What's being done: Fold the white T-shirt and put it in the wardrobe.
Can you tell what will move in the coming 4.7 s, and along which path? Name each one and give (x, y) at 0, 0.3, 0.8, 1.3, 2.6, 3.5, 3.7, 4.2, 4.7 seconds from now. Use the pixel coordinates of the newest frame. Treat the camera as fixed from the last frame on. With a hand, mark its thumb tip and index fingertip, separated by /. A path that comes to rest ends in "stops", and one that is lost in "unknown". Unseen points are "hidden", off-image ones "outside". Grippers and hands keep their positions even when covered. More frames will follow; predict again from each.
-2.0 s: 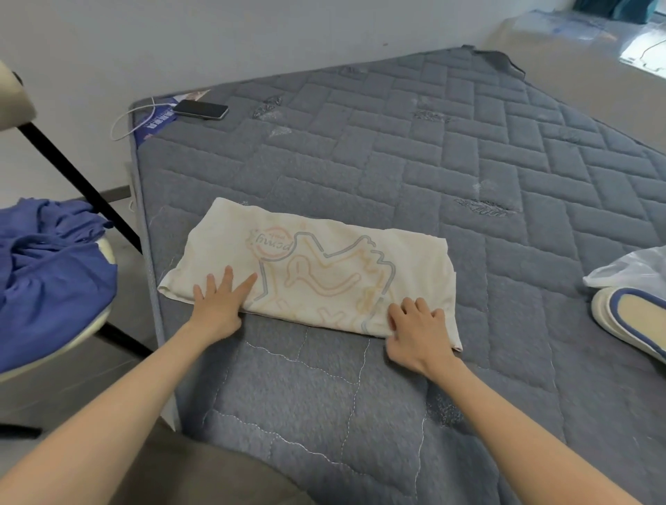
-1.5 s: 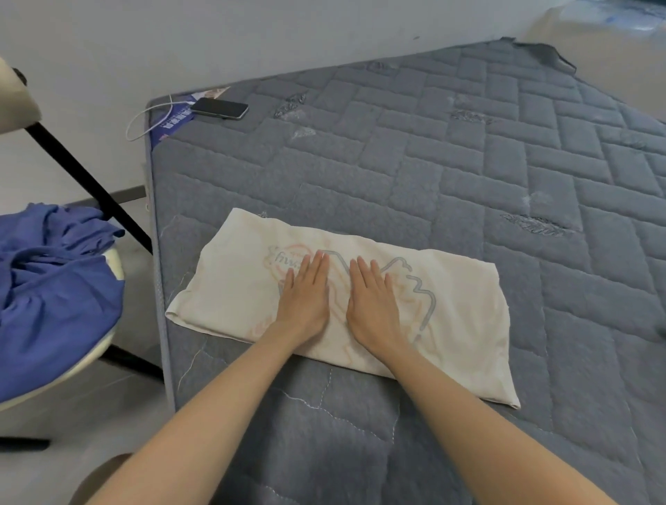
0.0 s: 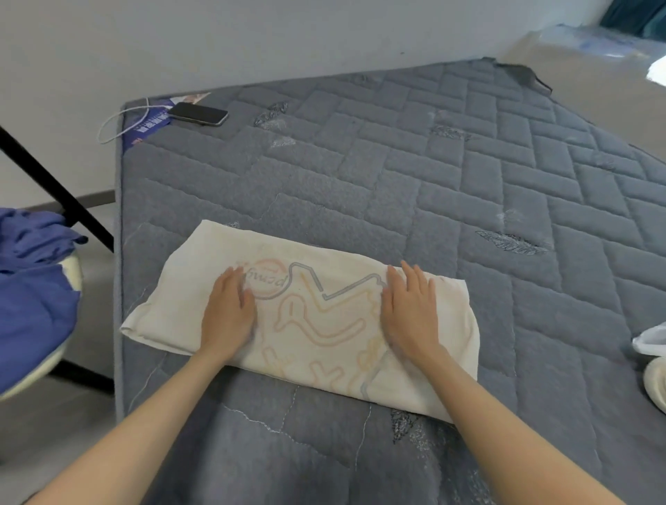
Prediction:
white printed T-shirt: (315, 315) (322, 324) (305, 324) (304, 316) (310, 321) (315, 333) (313, 334) (241, 294) (261, 313)
left hand: (247, 287)/(241, 264) (173, 304)/(150, 285) (181, 307)/(141, 304) (168, 303)/(144, 315) (310, 381)/(307, 342) (215, 323)/(202, 342) (212, 321)/(200, 330) (125, 241)/(120, 243) (217, 293)/(207, 287)
right hand: (390, 287)/(394, 265) (283, 264)/(276, 244) (198, 271)/(161, 254) (199, 250)/(184, 245) (335, 268)/(324, 262) (260, 254)/(221, 251) (247, 262)/(228, 258) (225, 190)/(214, 187) (306, 240)/(295, 234)

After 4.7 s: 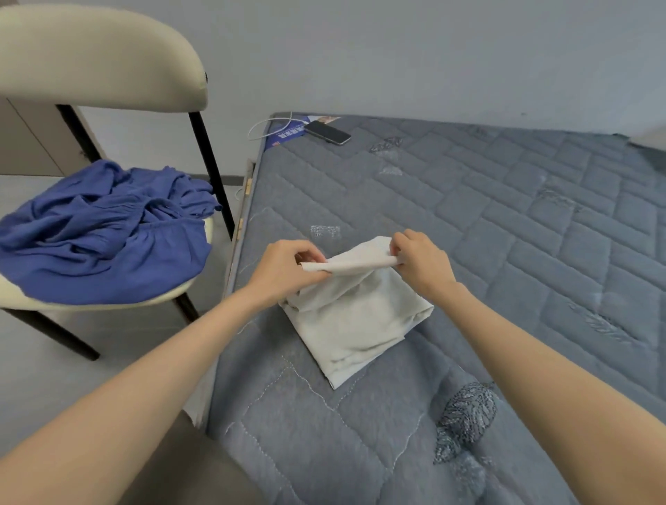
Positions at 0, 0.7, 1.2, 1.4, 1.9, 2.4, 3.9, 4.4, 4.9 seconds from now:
white printed T-shirt: (354, 305) (367, 313) (362, 320) (359, 320) (359, 320) (358, 323) outside hidden hidden
left hand: (331, 276)/(327, 269) (380, 371)/(355, 366) (346, 307)/(333, 279) (339, 305)/(332, 279) (320, 311)/(288, 323) (315, 312)/(301, 328) unknown
right hand: (404, 258)/(396, 251) (427, 315)/(417, 315) (368, 293)/(362, 272) (371, 293)/(375, 269) (376, 281)/(390, 258) (381, 280)/(397, 265) outside unknown

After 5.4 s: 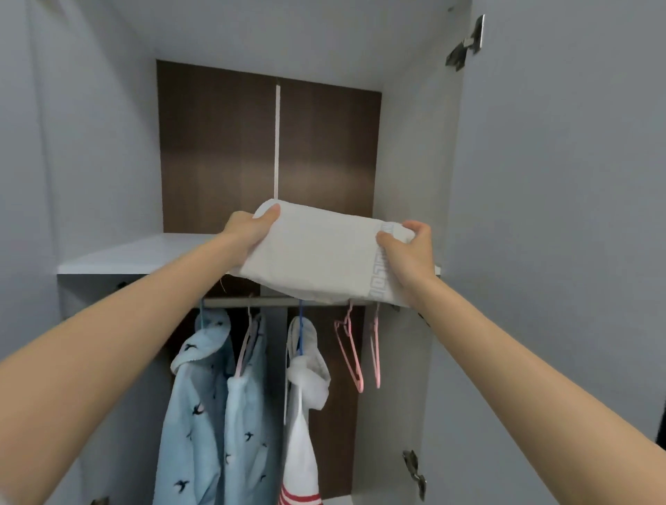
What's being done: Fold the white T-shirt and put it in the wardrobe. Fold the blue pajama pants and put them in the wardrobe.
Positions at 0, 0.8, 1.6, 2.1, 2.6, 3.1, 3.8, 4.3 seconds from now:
white printed T-shirt: (325, 253) (307, 248) (298, 243) (303, 238) (304, 238) (310, 239) stops
left hand: (278, 203)/(270, 226) (296, 225)/(286, 238) (293, 240)/(275, 242) (294, 238)/(288, 233) (290, 236)/(287, 233) (283, 220)/(284, 218) (282, 302)/(291, 288) outside
right hand: (382, 232)/(401, 223) (320, 240)/(328, 244) (308, 253)/(295, 247) (295, 246)/(290, 240) (298, 249)/(291, 238) (327, 234)/(320, 232) (369, 315)/(353, 302) outside

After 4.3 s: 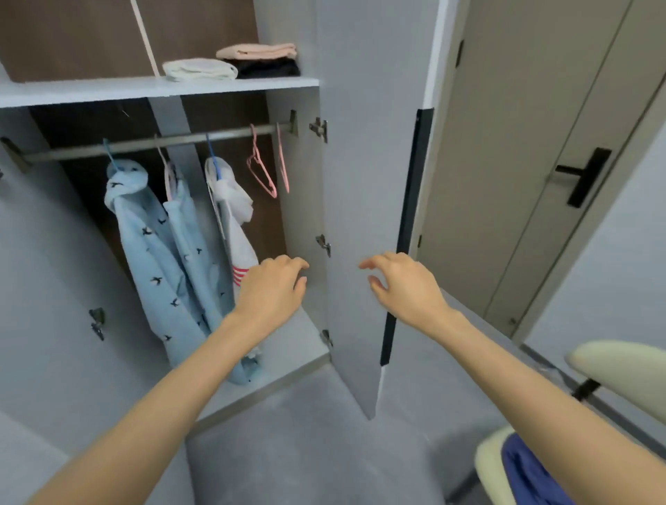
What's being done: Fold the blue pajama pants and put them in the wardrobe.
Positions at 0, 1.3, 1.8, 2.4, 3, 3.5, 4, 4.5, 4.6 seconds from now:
blue pajama pants: (533, 477) (533, 477) outside outside outside outside outside outside outside
left hand: (305, 271)/(307, 256) (579, 486)/(584, 477) outside outside outside outside outside outside outside
right hand: (373, 273)/(361, 261) outside outside outside outside outside outside outside outside

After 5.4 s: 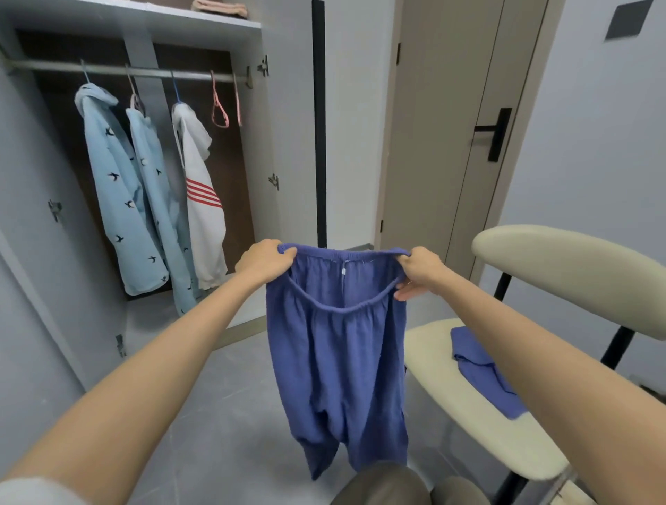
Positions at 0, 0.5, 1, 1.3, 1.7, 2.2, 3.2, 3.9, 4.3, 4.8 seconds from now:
blue pajama pants: (341, 364) (339, 365) (337, 361) (341, 368) (358, 370) (366, 367) (342, 371) (328, 366) (333, 349) (398, 309)
left hand: (293, 248)/(286, 264) (268, 236)/(268, 242) (284, 250)/(292, 249) (273, 257)/(284, 252) (290, 246)/(295, 246) (348, 250)/(354, 233) (337, 243)/(346, 241) (322, 236)/(325, 232) (306, 224)/(312, 223) (398, 142)/(396, 158)
right hand: (400, 260)/(401, 271) (417, 268)/(412, 254) (409, 267)/(411, 268) (434, 273)/(422, 275) (430, 261)/(427, 253) (381, 238)/(381, 236) (356, 290)/(343, 274) (343, 313)/(357, 287) (378, 253)/(380, 248) (508, 172)/(497, 167)

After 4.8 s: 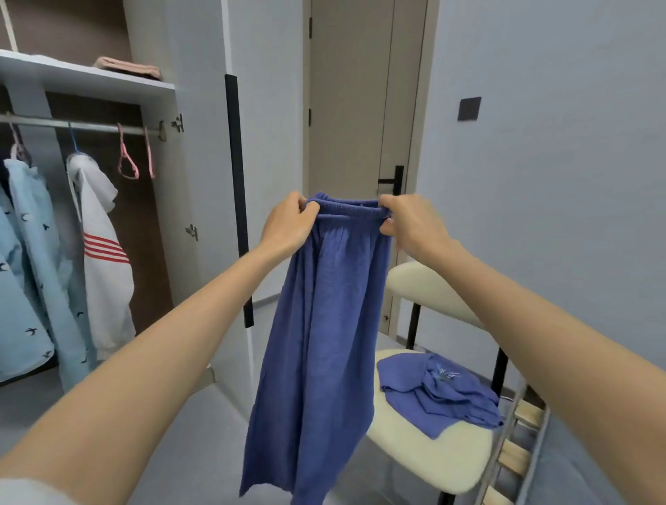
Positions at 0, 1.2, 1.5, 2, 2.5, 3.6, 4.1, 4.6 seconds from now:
blue pajama pants: (323, 349) outside outside outside outside outside outside outside
left hand: (308, 201)/(307, 214) outside outside outside outside outside outside outside
right hand: (396, 223)/(387, 219) outside outside unknown

